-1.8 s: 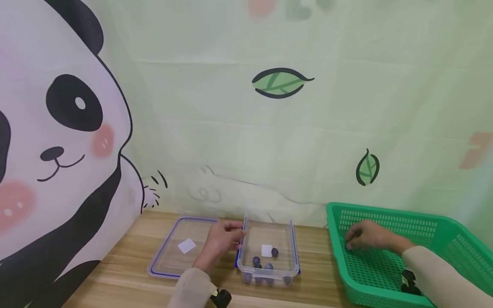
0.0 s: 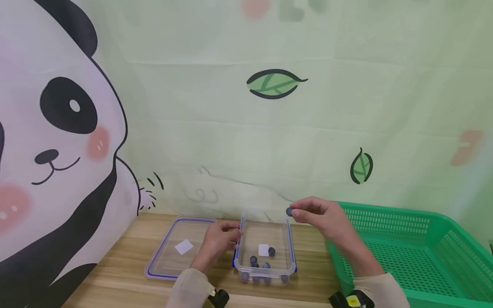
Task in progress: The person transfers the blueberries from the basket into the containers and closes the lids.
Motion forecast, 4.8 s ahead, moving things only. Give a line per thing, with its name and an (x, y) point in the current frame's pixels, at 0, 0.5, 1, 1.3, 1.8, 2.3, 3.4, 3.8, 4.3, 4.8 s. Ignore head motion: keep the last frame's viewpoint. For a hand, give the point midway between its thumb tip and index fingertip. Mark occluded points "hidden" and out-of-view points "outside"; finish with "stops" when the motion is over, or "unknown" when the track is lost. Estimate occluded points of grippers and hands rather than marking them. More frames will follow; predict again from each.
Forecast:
blueberry: (290, 211) (257, 237) (258, 246) (259, 250) hidden hidden hidden hidden hidden hidden
clear plastic lid with blue rim: (183, 248) (183, 248) (183, 248) (183, 248) (183, 248) (183, 248) (181, 249) (179, 251) (181, 237) (212, 218)
left hand: (240, 223) (240, 223) (240, 223) (240, 223) (238, 220) (211, 208) (163, 235) (162, 237) (163, 225) (191, 207)
right hand: (285, 207) (254, 228) (254, 239) (256, 239) (256, 237) (238, 222) (203, 244) (202, 244) (206, 231) (239, 214)

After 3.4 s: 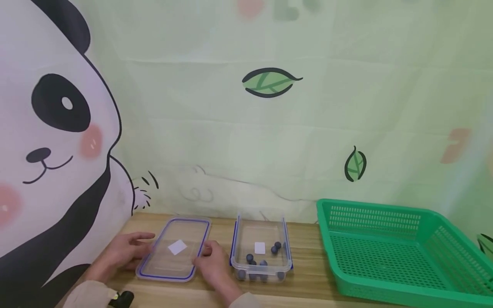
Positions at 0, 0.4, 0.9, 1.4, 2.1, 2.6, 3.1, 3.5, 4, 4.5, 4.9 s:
clear plastic lid with blue rim: (176, 248) (175, 250) (176, 236) (208, 217) (257, 206) (260, 202) (265, 196) (260, 196) (260, 211) (260, 226) (260, 230)
left hand: (158, 234) (157, 237) (158, 224) (186, 206) (228, 196) (228, 195) (229, 194) (230, 193) (232, 200) (234, 214) (235, 219)
right hand: (199, 243) (198, 243) (202, 230) (235, 212) (280, 196) (282, 191) (283, 193) (283, 193) (281, 201) (279, 217) (279, 223)

